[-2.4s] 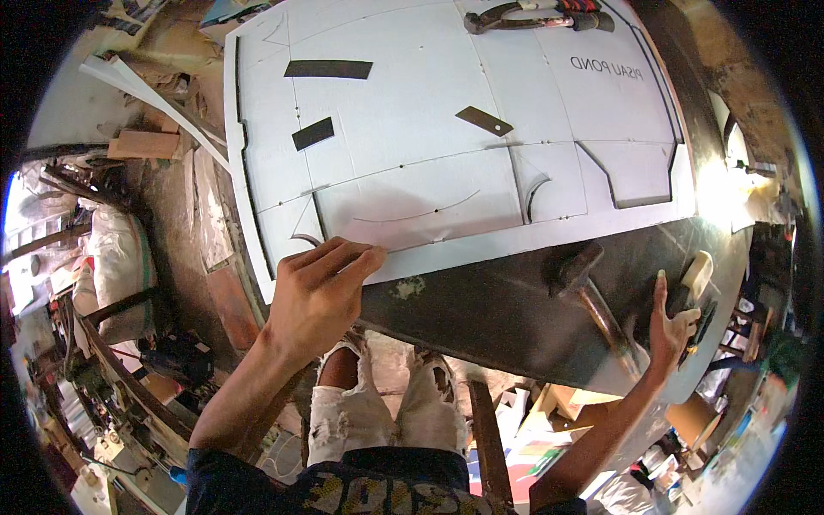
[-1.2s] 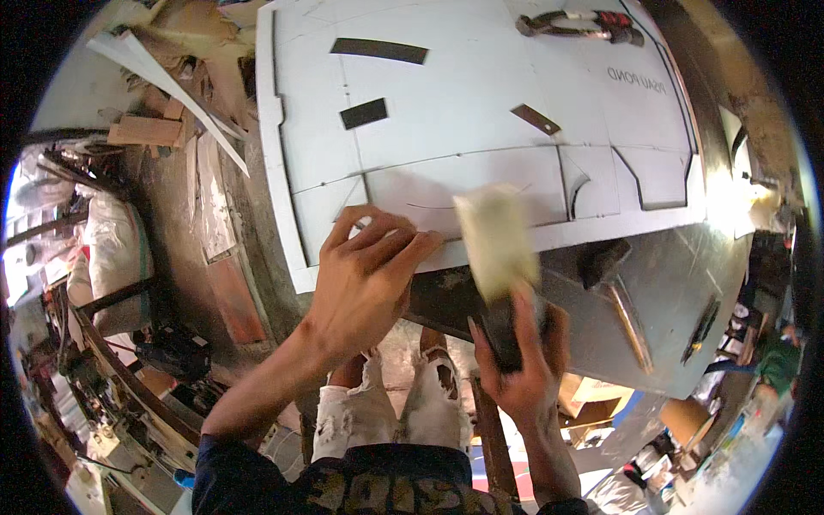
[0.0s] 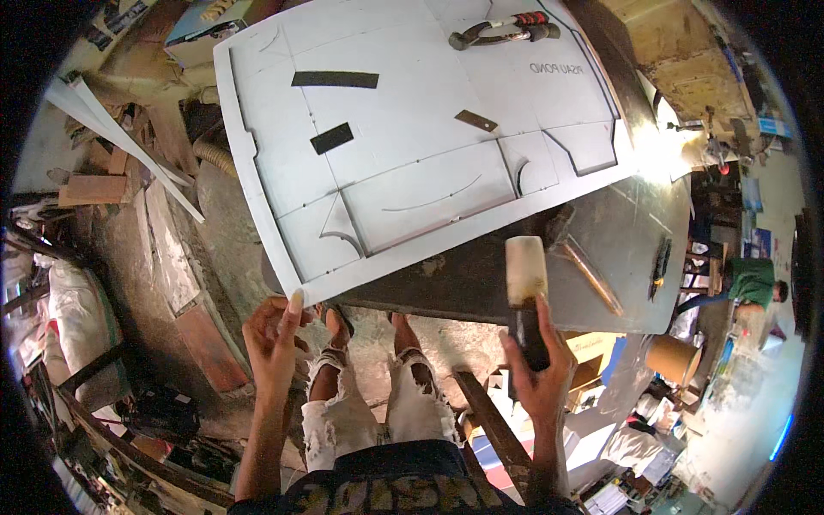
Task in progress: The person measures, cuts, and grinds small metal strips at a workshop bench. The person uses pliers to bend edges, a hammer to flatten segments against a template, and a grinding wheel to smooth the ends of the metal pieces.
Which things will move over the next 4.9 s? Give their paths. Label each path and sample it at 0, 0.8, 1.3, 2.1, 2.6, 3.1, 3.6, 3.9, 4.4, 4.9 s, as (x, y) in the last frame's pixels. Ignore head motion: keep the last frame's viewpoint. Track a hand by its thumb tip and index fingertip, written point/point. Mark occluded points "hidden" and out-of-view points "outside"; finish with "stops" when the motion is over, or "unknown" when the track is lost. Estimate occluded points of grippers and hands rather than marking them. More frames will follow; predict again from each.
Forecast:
white die template board: (412, 139) (455, 166) (438, 168) (432, 177) (443, 164) (434, 168) (440, 164) (435, 161) (435, 158) (435, 169)
tape-wrapped plastic mallet block: (528, 303) (644, 232) (636, 227) (615, 327) (737, 305) (699, 269) (697, 337) (616, 308) (627, 298) (644, 239)
left hand: (298, 301)/(301, 308) (508, 399)/(506, 363) (454, 372)/(501, 296) (451, 351)/(504, 290) (459, 362)/(509, 298) (462, 376)/(502, 305) (464, 375)/(507, 299) (459, 366)/(503, 292) (461, 368)/(503, 293) (461, 377)/(504, 299)
right hand: (513, 338)/(542, 297) (663, 233)/(679, 212) (648, 210)/(667, 190) (636, 345)/(649, 310) (727, 308)/(731, 269) (739, 265)/(734, 219) (723, 340)/(729, 283) (643, 327)/(653, 288) (661, 313)/(669, 274) (674, 238)/(670, 203)

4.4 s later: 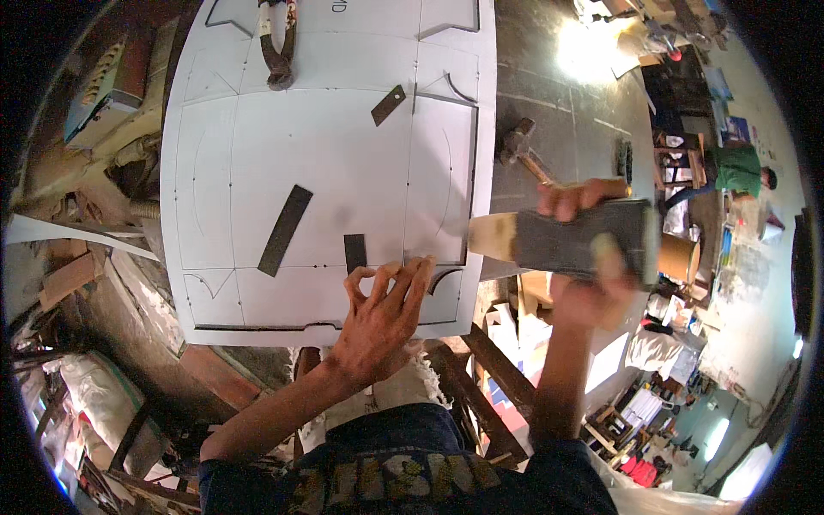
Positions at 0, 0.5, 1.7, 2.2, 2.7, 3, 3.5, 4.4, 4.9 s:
white die template board: (328, 135) (335, 145) (303, 123) (310, 111) (305, 117) (280, 138) (308, 142) (334, 165) (309, 151)
tape-wrapped plastic mallet block: (566, 241) (577, 161) (590, 122) (590, 122) (590, 122) (590, 122) (615, 116) (601, 127) (546, 128)
left hand: (414, 341)/(425, 260) (416, 350)/(431, 264) (430, 306)/(372, 235) (442, 198)/(406, 116) (285, 292)/(237, 281) (250, 384)/(240, 372) (291, 372)/(289, 366) (327, 396)/(329, 388) (369, 386)/(341, 377)
right hand: (603, 267)/(615, 206) (610, 158)/(600, 109) (573, 162)/(586, 154) (516, 221)/(524, 221) (522, 228)/(525, 223) (533, 218)/(542, 207) (595, 128)/(605, 92) (627, 100)/(619, 104) (612, 122)/(623, 106)

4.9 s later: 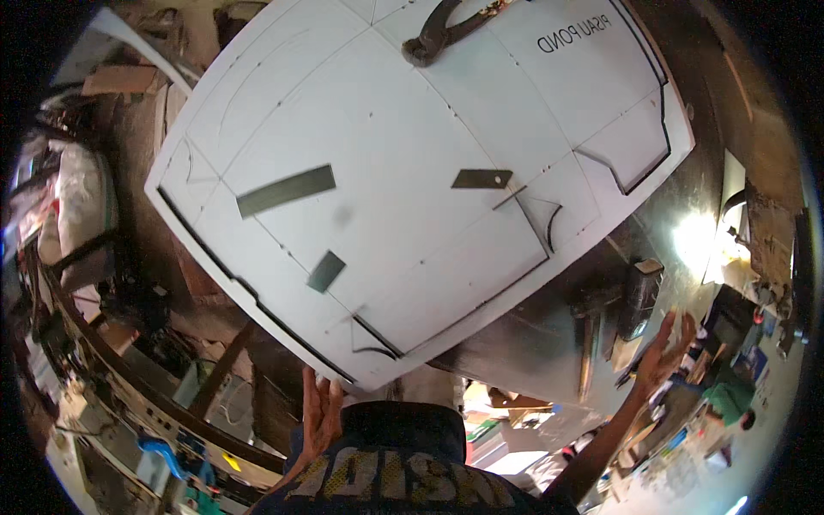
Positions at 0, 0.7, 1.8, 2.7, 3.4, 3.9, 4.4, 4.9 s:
white die template board: (418, 142) (372, 114) (342, 135) (366, 125) (441, 136) (479, 143) (431, 168) (427, 168)
black and yellow pliers: (662, 361) (679, 363) (336, 298) (312, 399) (493, 367) (514, 379) (437, 421) (452, 409)
left hand: (329, 387)/(308, 359) (219, 328)/(201, 291) (227, 335)/(200, 303) (221, 331)/(203, 304) (315, 350)/(284, 317) (358, 369)/(354, 362) (357, 377)/(344, 344) (359, 382)/(345, 348)
right hand: (671, 318)/(689, 311) (704, 342)/(708, 329) (374, 219)/(309, 187) (521, 297)/(448, 156) (570, 321)/(559, 275) (575, 333)/(568, 290) (475, 389)/(457, 349) (477, 400)/(466, 368)

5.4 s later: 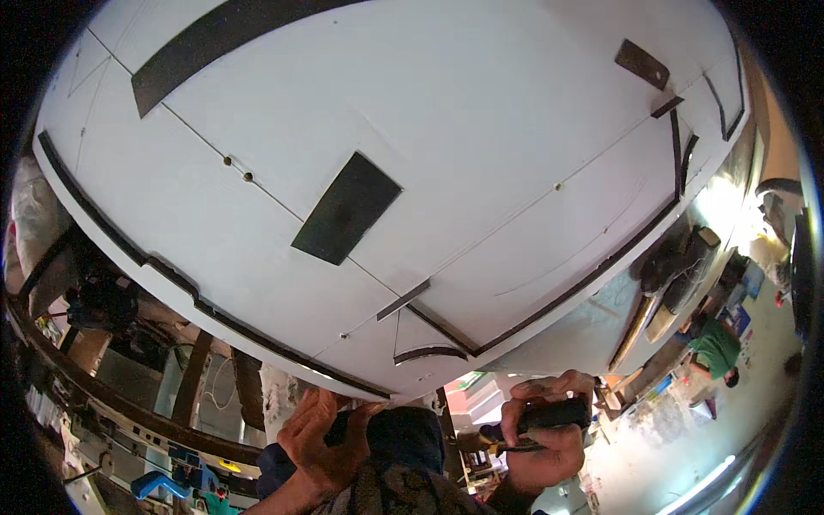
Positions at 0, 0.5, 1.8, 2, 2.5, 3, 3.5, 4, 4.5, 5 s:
white die template board: (438, 129) (457, 120) (572, 22) (583, 30) (680, 61) outside outside outside hidden hidden
black and yellow pliers: (534, 425) (633, 413) (729, 268) (697, 345) (656, 358) (703, 317) (703, 317) (703, 317) hidden hidden
left hand: (363, 407)/(330, 382) (365, 406)/(332, 376) (328, 380)/(309, 361) (334, 380)/(307, 352) (355, 396)/(265, 367) (324, 336)/(294, 288) (161, 255)/(111, 175) (123, 203)/(93, 171) (167, 408)/(160, 377) (112, 395)/(104, 382)
right hand: (544, 429)/(559, 389) (697, 451)/(720, 379) (753, 255)/(772, 180) (735, 344)/(749, 263) (664, 329)/(664, 305) (635, 278)/(682, 252) (669, 245)/(701, 237) (643, 221)/(664, 202) (273, 469)/(259, 430) (83, 354)/(86, 348)

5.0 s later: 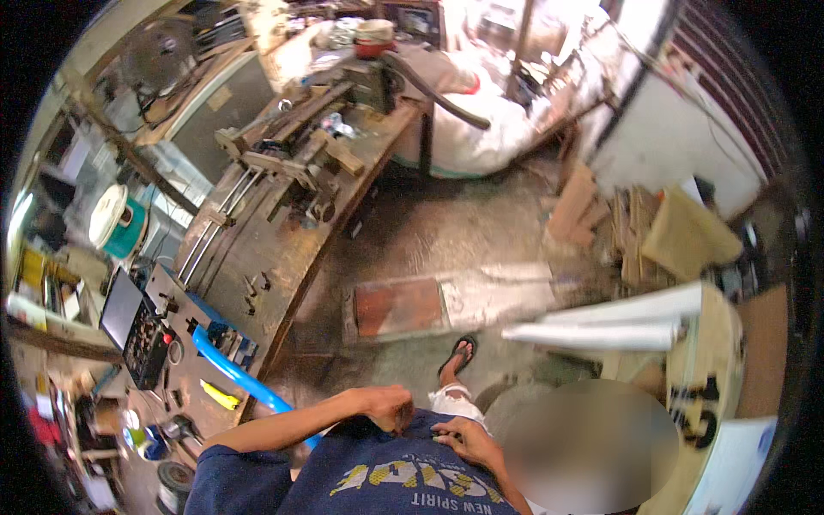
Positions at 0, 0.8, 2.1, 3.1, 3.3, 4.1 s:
dark metal strip: hidden hidden hidden hidden (315, 116) (326, 82)
curved metal shear lever: (435, 98) (435, 98) (435, 98) (471, 137) (465, 136) (427, 96)
left hand: (392, 426)/(399, 417) (414, 135)/(410, 132) (282, 120)/(274, 120) (314, 126)/(310, 122) (309, 124)/(302, 120) (320, 84)/(320, 83)
right hand: (440, 439)/(435, 428) (591, 102)/(610, 118) (425, 95)/(432, 94) (499, 158)/(505, 161) (495, 157)/(501, 161) (453, 118)/(456, 123)

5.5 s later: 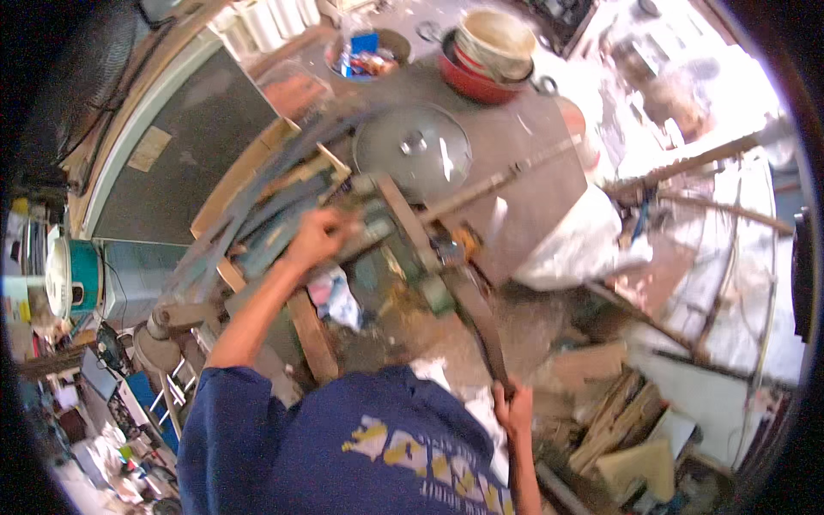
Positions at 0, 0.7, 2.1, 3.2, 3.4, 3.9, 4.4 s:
dark metal strip: (360, 216) outside outside outside outside outside outside
curved metal shear lever: (489, 348) (509, 378) stops
left hand: (350, 225)/(356, 210) outside (187, 512)/(184, 499) (172, 511)/(186, 504) stops
right hand: (490, 385)/(496, 387) outside outside outside outside outside outside

